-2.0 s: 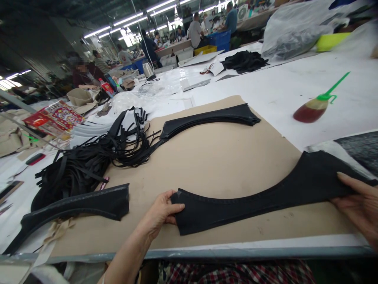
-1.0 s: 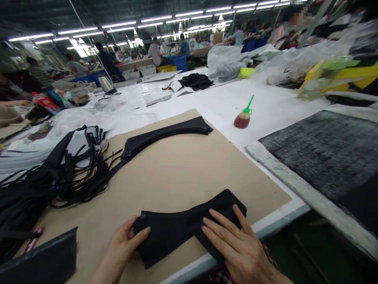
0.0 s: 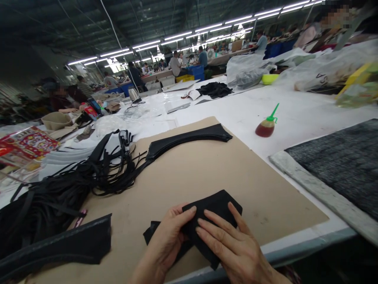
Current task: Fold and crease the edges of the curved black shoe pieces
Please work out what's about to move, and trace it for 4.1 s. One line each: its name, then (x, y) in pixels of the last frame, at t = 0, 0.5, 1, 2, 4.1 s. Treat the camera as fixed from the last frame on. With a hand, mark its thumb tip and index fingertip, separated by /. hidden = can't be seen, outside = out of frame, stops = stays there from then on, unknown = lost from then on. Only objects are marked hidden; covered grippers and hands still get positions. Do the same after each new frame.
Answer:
curved black shoe piece: (201, 221) (197, 219) (195, 220) (191, 223) (209, 217)
left hand: (198, 209)/(199, 208) (192, 205)/(195, 206) (190, 205)/(195, 205) (186, 202)/(190, 204) (157, 233)/(145, 221)
right hand: (225, 244)/(199, 233) (233, 231)/(212, 218) (238, 234)/(213, 224) (231, 230)/(215, 227) (252, 173)/(257, 173)

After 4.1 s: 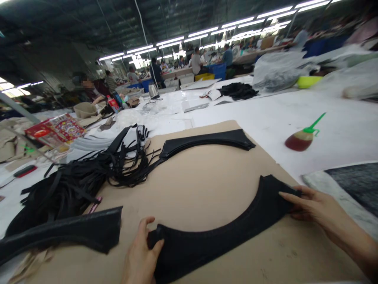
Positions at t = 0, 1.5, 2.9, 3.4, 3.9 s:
curved black shoe piece: (227, 239) (215, 146) (203, 138) (215, 134) (240, 138)
left hand: (164, 236)/(154, 221) (207, 135)/(203, 126) (169, 145)/(165, 140) unknown
right hand: (280, 193)/(285, 193) (231, 113)/(227, 109) (229, 131)/(230, 130) (251, 139)/(249, 136) outside

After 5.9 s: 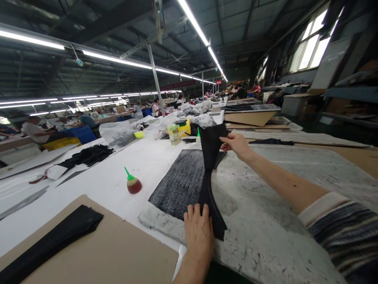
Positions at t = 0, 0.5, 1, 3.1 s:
curved black shoe piece: (208, 170) (243, 125) hidden hidden
left hand: (208, 217)/(209, 206) (210, 204)/(211, 198) (211, 204)/(212, 198) unknown
right hand: (218, 137)/(224, 141) (280, 95)/(276, 98) unknown

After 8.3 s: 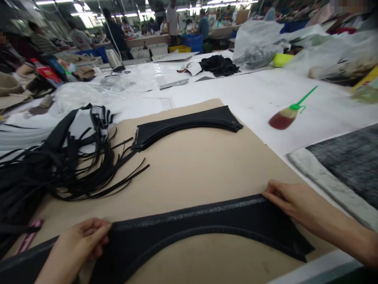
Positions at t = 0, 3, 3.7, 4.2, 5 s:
curved black shoe piece: (198, 221) (184, 223) (191, 223) (186, 224) (183, 224)
thin black strip: (189, 211) (178, 213) hidden hidden hidden
right hand: (264, 191)/(270, 200) (188, 206)/(186, 208) (190, 212)/(190, 211) (189, 210)/(191, 214) (191, 213)/(185, 217)

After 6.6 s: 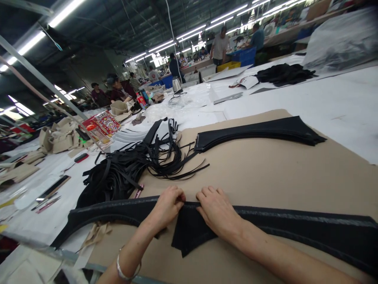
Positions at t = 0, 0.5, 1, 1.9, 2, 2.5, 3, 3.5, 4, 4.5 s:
curved black shoe piece: (251, 219) (249, 220) (252, 219) (256, 221) (258, 221) (251, 221) (251, 220) (256, 220) (261, 220) (268, 219)
left hand: (179, 202)/(184, 203) (182, 200)/(186, 203) (183, 203)/(187, 208) (184, 211)/(194, 203) (188, 213)/(198, 205) (188, 214)/(201, 205) (188, 213)/(203, 206) (194, 215)/(211, 206) (204, 212)/(216, 207) (217, 218)/(235, 210)
right hand: (199, 205)/(199, 204) (200, 201)/(197, 205) (204, 207)/(201, 212) (201, 213)/(199, 214) (201, 212)/(198, 212) (217, 211)/(220, 214) (224, 214)/(220, 213) (232, 215)/(231, 217) (239, 216)/(238, 217) (243, 215)/(242, 217)

